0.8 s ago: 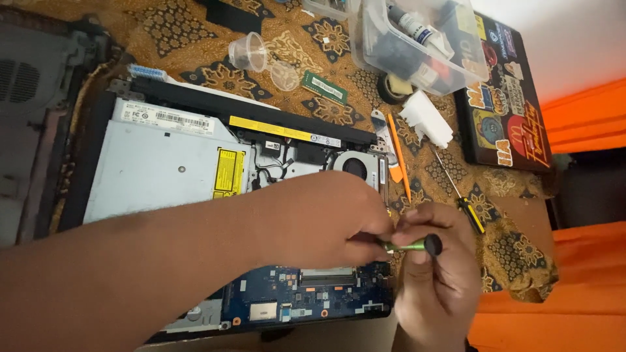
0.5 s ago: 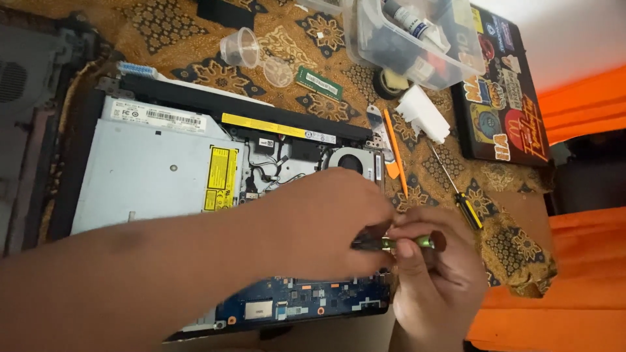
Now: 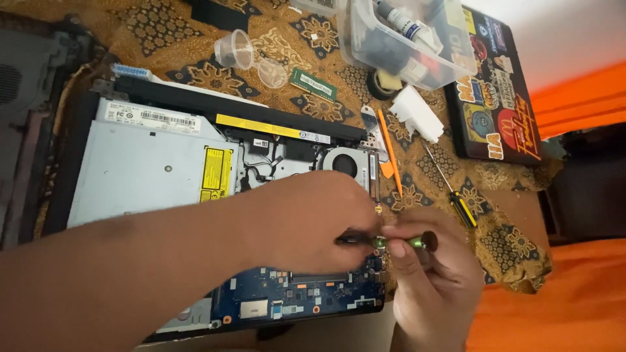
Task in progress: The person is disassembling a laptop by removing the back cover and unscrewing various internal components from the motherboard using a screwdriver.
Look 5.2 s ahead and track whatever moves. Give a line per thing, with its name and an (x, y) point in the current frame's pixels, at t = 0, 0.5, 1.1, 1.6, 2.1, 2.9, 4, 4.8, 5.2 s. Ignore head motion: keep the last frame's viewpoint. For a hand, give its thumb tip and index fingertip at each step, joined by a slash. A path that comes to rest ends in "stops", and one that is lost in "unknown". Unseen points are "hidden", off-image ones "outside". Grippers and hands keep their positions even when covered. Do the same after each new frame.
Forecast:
green precision screwdriver with black cap: (401, 242) (397, 237) (445, 238) (438, 218) (395, 193) (394, 192) (408, 198) (415, 201) (429, 199)
heatsink with copper heat pipe: (374, 194) (374, 194) (374, 194) (374, 194) (374, 194) (376, 232) (375, 237) (385, 236) (395, 237)
left hand: (363, 250)/(324, 243) (331, 249)/(307, 225) (334, 242)/(310, 231) (338, 246)/(316, 225) (339, 248)/(318, 234) (341, 251)/(320, 239) (344, 249)/(324, 239) (353, 251)/(336, 241) (363, 251)/(363, 234)
right hand: (392, 236)/(388, 232) (394, 239)/(384, 212) (462, 239)/(465, 217) (412, 210)/(407, 203) (373, 193)/(397, 220) (381, 200)/(389, 217) (387, 209)/(382, 216) (393, 204)/(389, 206) (394, 193)/(402, 208)

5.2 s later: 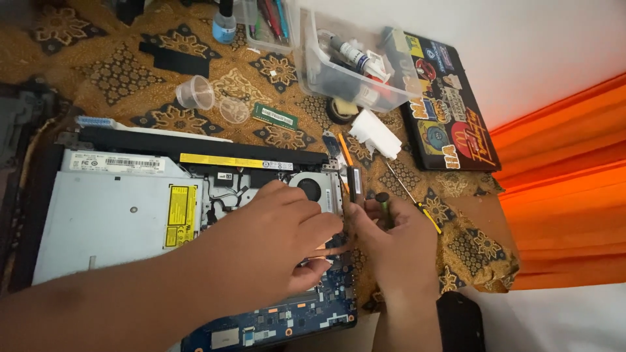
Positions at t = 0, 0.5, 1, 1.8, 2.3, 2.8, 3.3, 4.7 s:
green precision screwdriver with black cap: (384, 209) (393, 218) (393, 221) (222, 26) outside outside (199, 6) (407, 185)
heatsink with copper heat pipe: (345, 247) (377, 256) (397, 263) (214, 107) outside outside outside outside
left hand: (323, 264)/(321, 247) (328, 215)/(329, 177) (338, 224)/(339, 206) unknown
right hand: (352, 207)/(363, 219) (371, 224)/(373, 227) (388, 231)/(372, 241) (196, 34)/(243, 73) outside outside (126, 9)/(191, 60) (402, 186)/(397, 170)

